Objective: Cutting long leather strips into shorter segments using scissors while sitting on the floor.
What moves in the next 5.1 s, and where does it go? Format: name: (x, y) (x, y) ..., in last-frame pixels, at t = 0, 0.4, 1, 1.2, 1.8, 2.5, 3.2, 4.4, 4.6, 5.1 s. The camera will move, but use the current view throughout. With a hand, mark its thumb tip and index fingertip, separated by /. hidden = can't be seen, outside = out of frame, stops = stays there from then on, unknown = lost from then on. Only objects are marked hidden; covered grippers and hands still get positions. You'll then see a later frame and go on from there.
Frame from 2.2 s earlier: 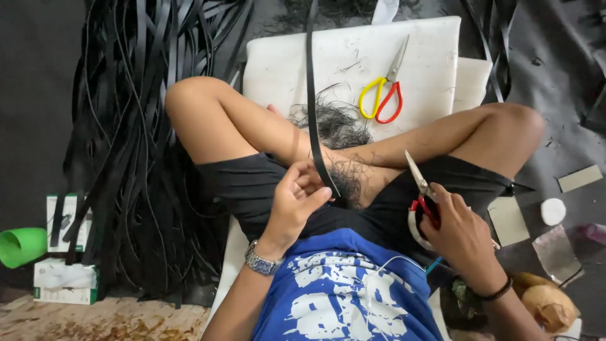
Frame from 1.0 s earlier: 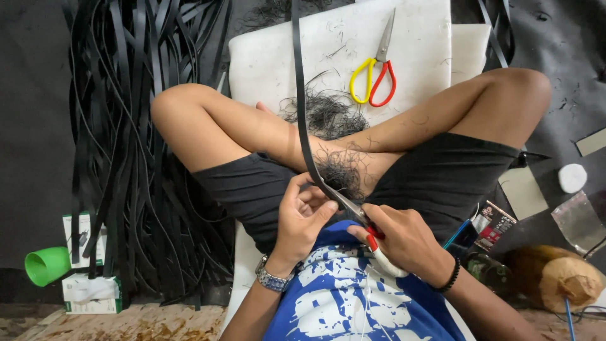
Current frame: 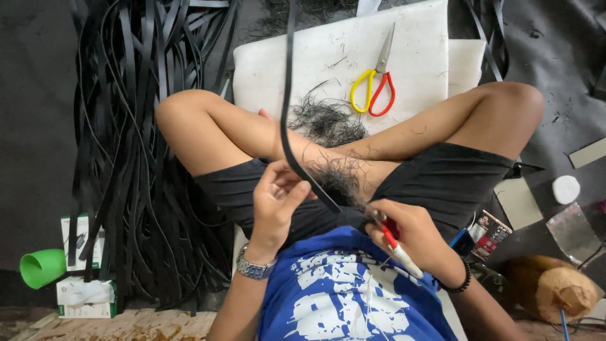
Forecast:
scissors with red and white handles: (385, 230) (370, 234) (372, 234) (370, 234) (388, 223) (379, 235) (371, 236) (371, 234) (377, 230) (395, 229)
long black leather strip: (284, 118) (300, 116) (303, 122) (308, 127) (308, 128) (287, 131) (298, 140) (307, 143) (306, 143) (299, 147)
left hand: (307, 184)/(297, 164) (332, 200)/(321, 181) (333, 208)/(327, 186) (339, 209)/(331, 192) (345, 208)/(337, 190) (320, 186)/(311, 172) (333, 203)/(326, 183) (340, 212)/(331, 185) (343, 209)/(329, 185) (319, 186)/(312, 166)
right hand: (369, 231)/(369, 218) (362, 236)/(359, 223) (360, 232)/(364, 221) (360, 234)/(362, 224) (366, 219)/(366, 227) (363, 238)/(363, 224) (356, 234)/(363, 229) (361, 230)/(369, 227) (365, 230)/(371, 227) (370, 231)/(376, 244)

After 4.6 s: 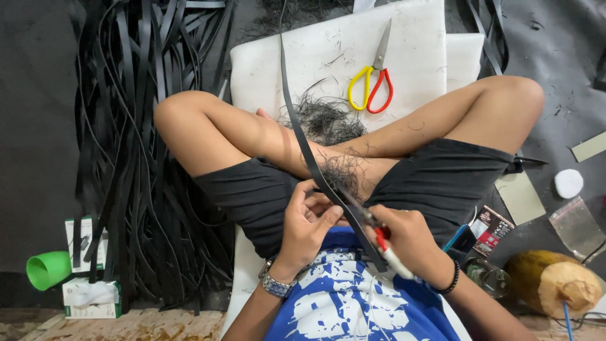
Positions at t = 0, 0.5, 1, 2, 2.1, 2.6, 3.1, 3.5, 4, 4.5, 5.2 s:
scissors with red and white handles: (376, 228) (393, 227) (370, 234) (363, 208) (372, 201) (404, 230) (377, 237) (378, 237) (381, 232) (391, 235) (377, 233)
long black leather strip: (303, 142) (296, 146) (298, 156) (288, 155) (287, 155) (316, 159) (313, 167) (314, 167) (315, 168) (315, 166) (311, 163)
left hand: (341, 208)/(327, 184) (317, 186)/(309, 166) (331, 196)/(320, 181) (315, 181)/(296, 159) (311, 177)/(291, 153) (335, 199)/(330, 178) (343, 211)/(332, 189) (343, 214)/(328, 182) (345, 209)/(328, 180) (326, 191)/(317, 170) (340, 209)/(329, 187)
right hand: (364, 228)/(370, 226) (368, 230)/(375, 242) (358, 230)/(365, 228) (347, 207)/(360, 205) (347, 199)/(363, 199) (381, 231)/(388, 242) (365, 234)/(374, 228) (367, 232)/(373, 227) (368, 227)/(375, 226) (373, 236)/(380, 240) (366, 230)/(374, 227)

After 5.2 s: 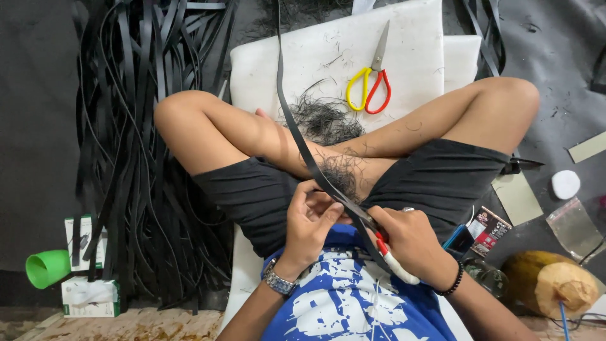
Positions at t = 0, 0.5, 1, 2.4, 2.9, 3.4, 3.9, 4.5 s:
scissors with red and white handles: (376, 233) (374, 234) (383, 230) (370, 232) (381, 229) (393, 227) (371, 231) (372, 229)
left hand: (339, 209)/(328, 187) (343, 216)/(333, 188) (345, 212)/(334, 188) (342, 208)/(325, 181) (343, 209)/(327, 180) (317, 191)/(310, 165) (335, 198)/(320, 176) (342, 206)/(329, 181)

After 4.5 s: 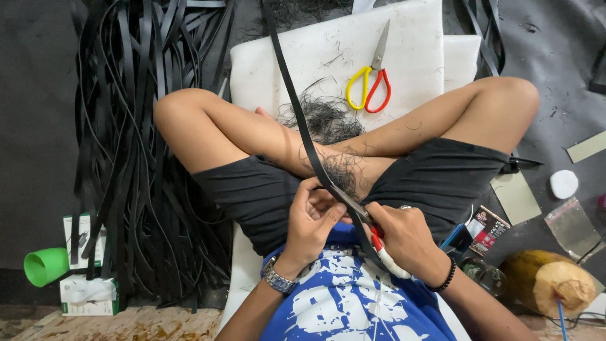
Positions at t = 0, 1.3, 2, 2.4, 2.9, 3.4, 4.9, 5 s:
scissors with red and white handles: (372, 228) (373, 230) (380, 228) (386, 235) (374, 228) stops
long black leather strip: (315, 163) (320, 166) (316, 164) (315, 166) (319, 168) (321, 171) stops
left hand: (342, 206)/(329, 181) (349, 208)/(330, 174) (345, 207)/(328, 171) (325, 186)/(313, 159) (336, 194)/(317, 165) (341, 200)/(322, 168) (334, 193)/(316, 169) (333, 193)/(315, 168)
right hand: (362, 225)/(371, 226) (359, 225)/(372, 222) (370, 225)/(376, 223) (367, 233)/(370, 238) (361, 224)/(370, 220) (362, 223)/(369, 223) stops

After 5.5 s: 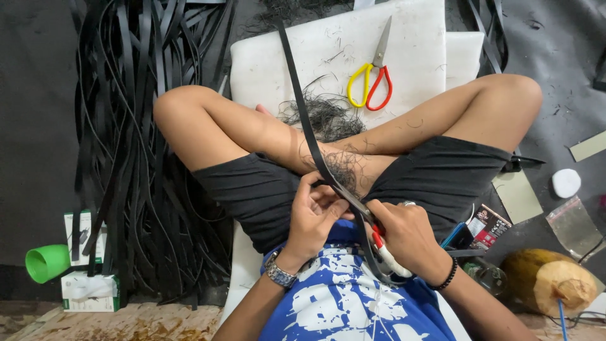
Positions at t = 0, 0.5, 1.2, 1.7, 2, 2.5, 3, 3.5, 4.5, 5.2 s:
scissors with red and white handles: (374, 226) (374, 231) (375, 229) (372, 226) (377, 220) (402, 231) (390, 233) (382, 234) (374, 223) (389, 226)
long black leather strip: (329, 180) (324, 182) (333, 187) (337, 189) (340, 190) (343, 191) (352, 199) (344, 199) (350, 205) (347, 208)
left hand: (344, 202)/(326, 173) (328, 191)/(321, 168) (339, 195)/(326, 175) (345, 199)/(332, 176) (341, 195)/(326, 169) (311, 170)/(296, 142) (343, 194)/(339, 176) (325, 181)/(314, 165) (342, 200)/(330, 176) (315, 177)/(304, 160)
right hand: (363, 224)/(375, 223) (368, 227)/(373, 225) (367, 224)/(372, 223) (361, 221)/(372, 220) (367, 217)/(373, 218) (385, 240)/(384, 230) (371, 233)/(372, 229) (368, 234)/(372, 221) (362, 222)/(373, 220) (374, 224)/(379, 214)

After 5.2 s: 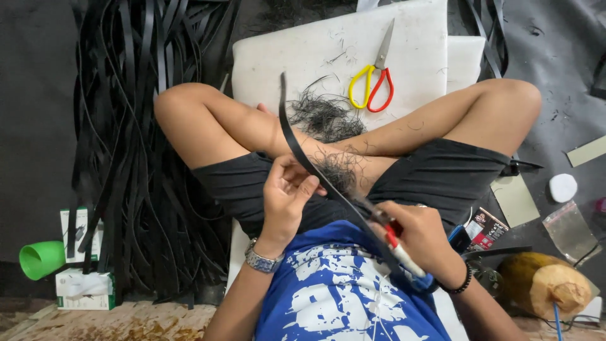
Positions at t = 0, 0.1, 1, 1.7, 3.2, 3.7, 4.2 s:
scissors with red and white handles: (388, 227) (377, 232) (370, 224) (373, 232) (371, 224) (370, 218) (377, 230)
long black leather strip: (347, 208) (348, 211) (356, 217) (351, 220) (355, 221) (358, 221) (359, 208)
left hand: (315, 177)/(304, 160) (321, 181)/(309, 166) (342, 197)/(328, 170) (317, 179)/(308, 155) (334, 192)/(321, 169) (343, 199)/(330, 175) (326, 172)/(308, 146)
right hand: (374, 225)/(378, 214) (366, 231)/(369, 219) (357, 221)/(370, 221) (358, 232)/(359, 231) (362, 217)/(368, 219) (362, 217)/(371, 213) (364, 235)/(367, 216)

